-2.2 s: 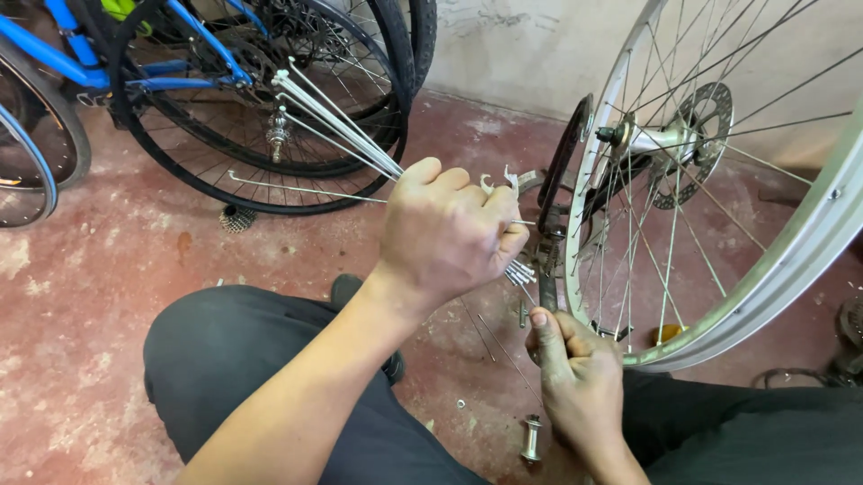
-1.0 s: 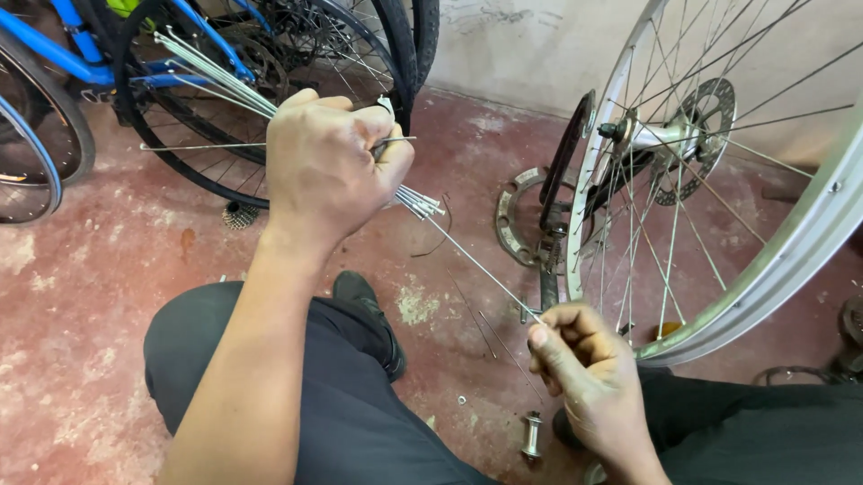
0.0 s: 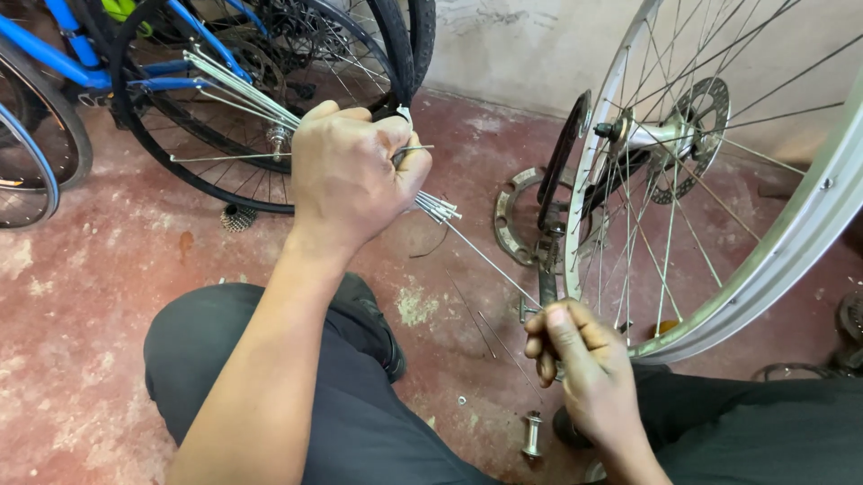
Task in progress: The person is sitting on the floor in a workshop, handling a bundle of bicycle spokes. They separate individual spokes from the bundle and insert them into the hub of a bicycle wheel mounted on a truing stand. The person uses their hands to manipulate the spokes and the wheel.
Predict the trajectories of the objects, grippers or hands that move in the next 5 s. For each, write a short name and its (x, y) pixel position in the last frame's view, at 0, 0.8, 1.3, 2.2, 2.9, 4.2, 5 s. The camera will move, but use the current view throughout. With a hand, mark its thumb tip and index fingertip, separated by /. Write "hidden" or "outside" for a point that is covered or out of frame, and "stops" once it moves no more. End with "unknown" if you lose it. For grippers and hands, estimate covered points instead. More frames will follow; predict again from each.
bundle of silver spokes: (321, 139) (365, 142) (350, 136) (458, 225) (473, 266) (412, 326) hidden
single silver spoke: (440, 218) (459, 222) (455, 213) (498, 250) hidden (465, 235) (466, 260)
single darker spoke: (294, 154) (337, 152) (319, 147) (429, 230) hidden (468, 278) (464, 266)
left hand: (416, 141)/(407, 148) (451, 153)/(441, 170) (431, 141)/(423, 152) (539, 251)/(520, 250) (501, 227)/(502, 255) (441, 179)/(476, 201) (384, 125)/(429, 169)
right hand: (558, 313)/(530, 329) (552, 321)/(549, 330) (546, 323)/(525, 304) (583, 322)/(543, 328) (504, 297)/(501, 294) (494, 314)/(493, 332) (529, 352)/(510, 381)

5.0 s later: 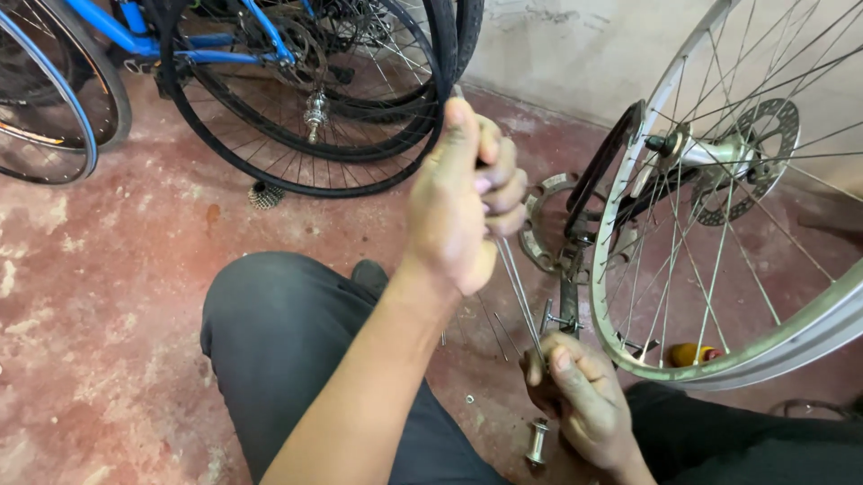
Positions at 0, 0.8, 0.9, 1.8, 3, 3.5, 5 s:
single silver spoke: (507, 253) (484, 240) (485, 247) (472, 242) (481, 244) (487, 246) (509, 276)
single darker spoke: (504, 259) (482, 248) (483, 253) (471, 248) (478, 247) (486, 249) (508, 283)
left hand: (445, 107)/(485, 156) (401, 113)/(465, 152) (413, 120)/(475, 146) (405, 120)/(434, 142) (399, 105)/(434, 138) (387, 114)/(425, 127) (426, 152)/(458, 158)
right hand: (558, 352)/(534, 380) (559, 370)/(529, 384) (554, 374)/(525, 386) (530, 384)/(510, 364) (516, 390)/(525, 375) (530, 387)/(534, 367) (526, 380)/(532, 362)

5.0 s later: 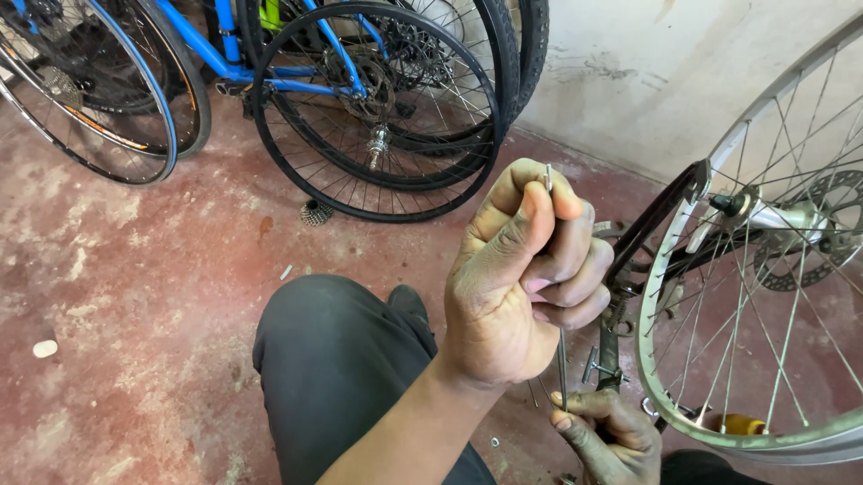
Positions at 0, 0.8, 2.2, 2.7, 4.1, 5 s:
single silver spoke: (560, 317) (559, 317) (535, 320) (532, 321) hidden hidden
single darker spoke: (558, 323) (558, 324) (531, 327) (528, 331) hidden hidden
left hand: (529, 200)/(561, 209) (530, 198)/(560, 210) (480, 315)/(457, 317) (464, 324)/(453, 320) (496, 274)/(499, 296) (529, 298)/(517, 305)
right hand: (556, 423)/(563, 406) (553, 421)/(559, 402) (539, 313)/(538, 314) (538, 307)/(537, 315) (515, 315)/(511, 309) (514, 324)/(513, 321)

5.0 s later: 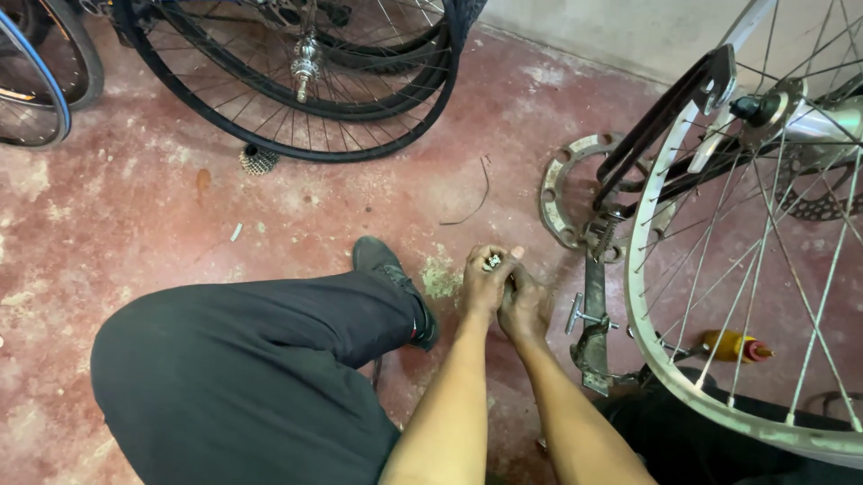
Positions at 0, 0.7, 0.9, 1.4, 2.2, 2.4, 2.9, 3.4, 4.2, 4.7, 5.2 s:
bundle of black spokes with silver nipples: (495, 269) (515, 276) (513, 275) (509, 280) (503, 283) stops
left hand: (521, 253)/(508, 260) (523, 274)/(530, 260) (525, 272)/(528, 255) (520, 276)/(524, 259) (514, 276)/(522, 266) (511, 277)/(520, 271) (510, 276)/(518, 271) (507, 278)/(514, 276) (513, 277)/(517, 272) (517, 276)/(501, 288) (523, 264)/(501, 288)
right hand: (506, 282)/(505, 278) (514, 282)/(516, 284) (513, 283)/(513, 281) (512, 283)/(511, 288) (508, 290)/(506, 290) (506, 290)/(504, 285) (499, 295)/(502, 288) (509, 293)/(501, 283) (498, 300)/(502, 295) (499, 301)/(501, 303) (530, 311)/(531, 310)

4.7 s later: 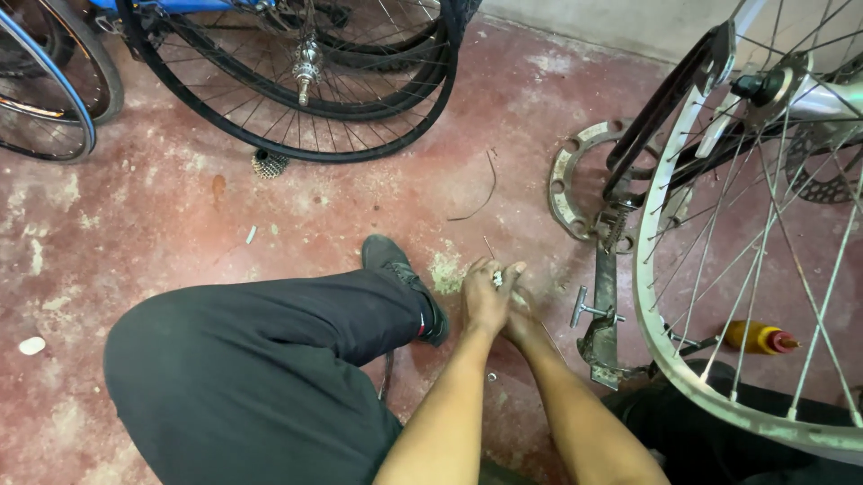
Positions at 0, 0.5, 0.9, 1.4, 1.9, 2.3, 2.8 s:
bundle of black spokes with silver nipples: (498, 280) (501, 278) (503, 279) (509, 244) (588, 224) (641, 303) (675, 319)
left hand: (520, 270)/(505, 283) (526, 258)/(505, 283) (521, 256)/(507, 280) (533, 220)/(515, 254) (655, 235)/(634, 202) (744, 351)/(737, 308) (793, 384)/(788, 338)
right hand: (506, 295)/(508, 298) (538, 305)/(539, 304) (506, 299)/(507, 297) (504, 291)/(501, 286) (576, 264)/(596, 264) (606, 344)/(629, 335) (613, 368)/(641, 329)

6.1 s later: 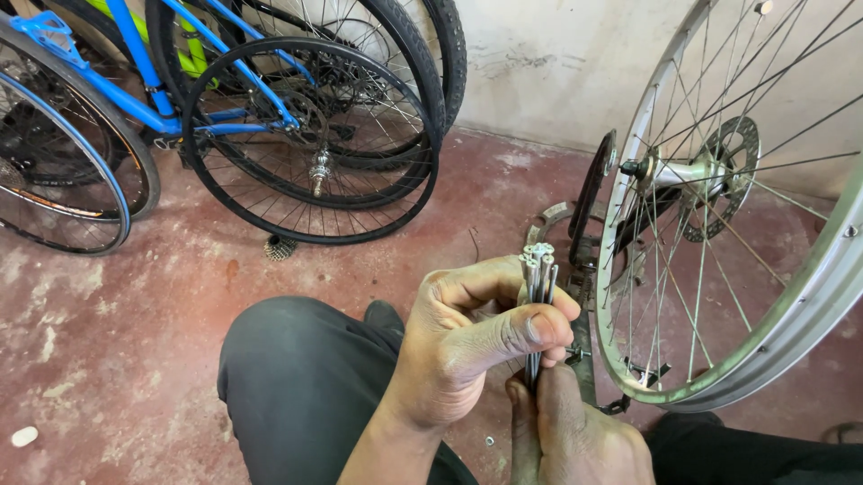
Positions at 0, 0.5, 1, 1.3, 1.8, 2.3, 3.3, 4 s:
bundle of black spokes with silver nipples: (535, 330) (526, 329) (518, 343) (517, 348) (515, 348) (518, 356) (516, 362) (493, 355)
left hand: (553, 324)/(568, 315) (541, 317)/(553, 321) (520, 344)/(539, 340) (517, 355)/(534, 351) (517, 361)/(530, 354) (530, 335)/(544, 335) (560, 380)/(571, 360) (538, 338)/(541, 335)

